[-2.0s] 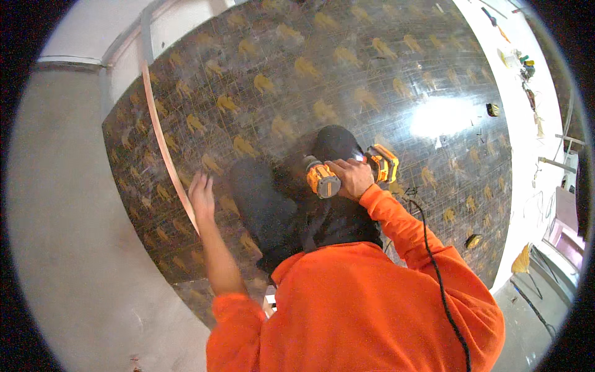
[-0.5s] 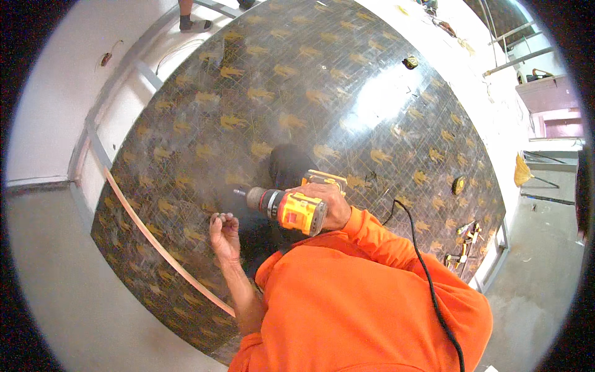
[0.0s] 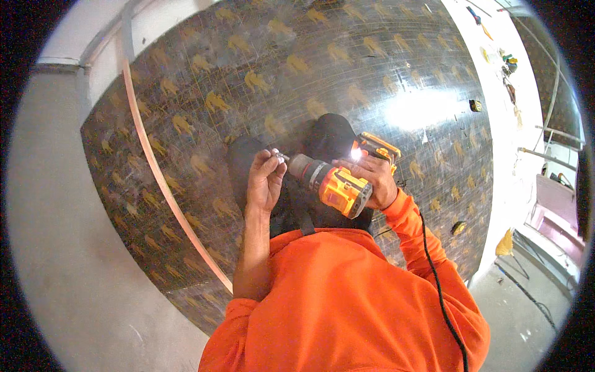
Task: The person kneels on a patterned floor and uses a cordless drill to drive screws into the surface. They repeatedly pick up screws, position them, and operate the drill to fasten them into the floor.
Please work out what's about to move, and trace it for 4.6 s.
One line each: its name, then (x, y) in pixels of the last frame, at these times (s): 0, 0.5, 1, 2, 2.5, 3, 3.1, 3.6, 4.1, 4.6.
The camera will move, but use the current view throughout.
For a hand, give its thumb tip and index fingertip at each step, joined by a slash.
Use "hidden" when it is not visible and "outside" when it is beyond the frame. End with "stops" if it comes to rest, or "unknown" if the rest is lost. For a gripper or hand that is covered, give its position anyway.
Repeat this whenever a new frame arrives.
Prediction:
orange and black cordless drill: (340, 188) (315, 142) (298, 135) (291, 130) (290, 131) (295, 129) (293, 129) (293, 131) (291, 134) (290, 135)
small metal screw: (279, 155) (267, 142) (278, 132) hidden hidden hidden hidden hidden hidden hidden
left hand: (273, 160)/(266, 153) (261, 131)/(262, 128) (270, 123)/(276, 123) (283, 128)/(290, 129) (283, 121)/(290, 122) (283, 112)/(291, 115) (281, 113)/(289, 116) (280, 115)/(290, 118) (279, 119)/(291, 122) (280, 120)/(288, 122)
right hand: (343, 195)/(337, 164) (323, 148)/(311, 123) (311, 134)/(301, 113) (305, 137)/(297, 110) (305, 131)/(297, 116) (307, 131)/(300, 117) stops

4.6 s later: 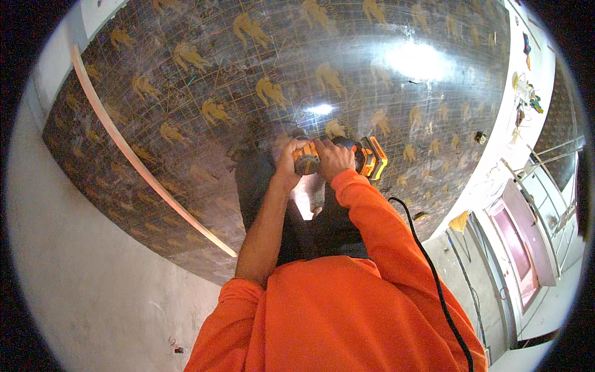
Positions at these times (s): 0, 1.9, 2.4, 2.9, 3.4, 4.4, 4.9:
orange and black cordless drill: (307, 157) (304, 162) (307, 160) (307, 157) (324, 168) (352, 179) (472, 228)
left hand: (299, 140)/(306, 142) (298, 146)/(306, 146) (299, 144)/(308, 144) (295, 142)/(305, 140) (267, 147)/(265, 140) (231, 159)/(232, 154) (211, 159)/(208, 153)
right hand: (322, 156)/(317, 141) (321, 157)/(316, 143) (322, 155)/(316, 141) (320, 148)/(316, 138) (341, 169)/(332, 150) (354, 187)/(360, 169) (462, 216)/(468, 217)

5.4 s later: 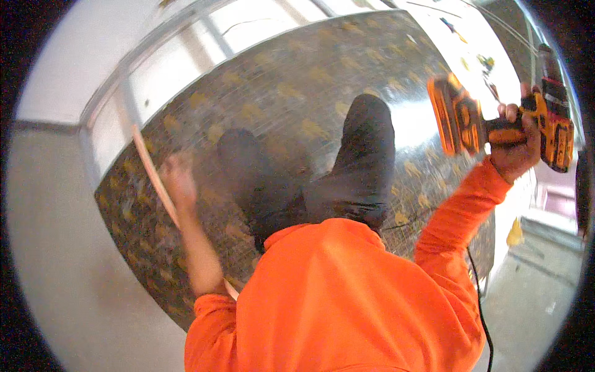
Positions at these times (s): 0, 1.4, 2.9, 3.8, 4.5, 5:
orange and black cordless drill: (544, 130) (291, 109) (281, 109) (281, 106) (284, 112) (280, 110)
left hand: (183, 162)/(182, 157) (267, 116)/(273, 112) (268, 112)/(275, 113) (270, 119)/(280, 121) (272, 123)/(282, 125) (274, 124)/(281, 126)
right hand: (524, 117)/(524, 90) (304, 103)/(288, 93) (297, 107)/(281, 94) (293, 102)/(281, 95) (299, 106)/(285, 98) (290, 102)/(282, 97)

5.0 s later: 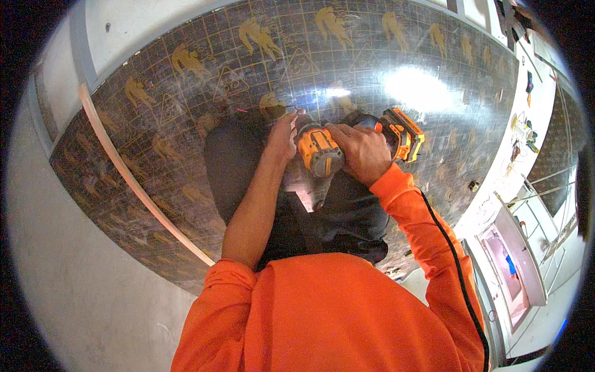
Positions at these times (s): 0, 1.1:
left hand: (294, 112)/(301, 113) (311, 129)/(320, 131)

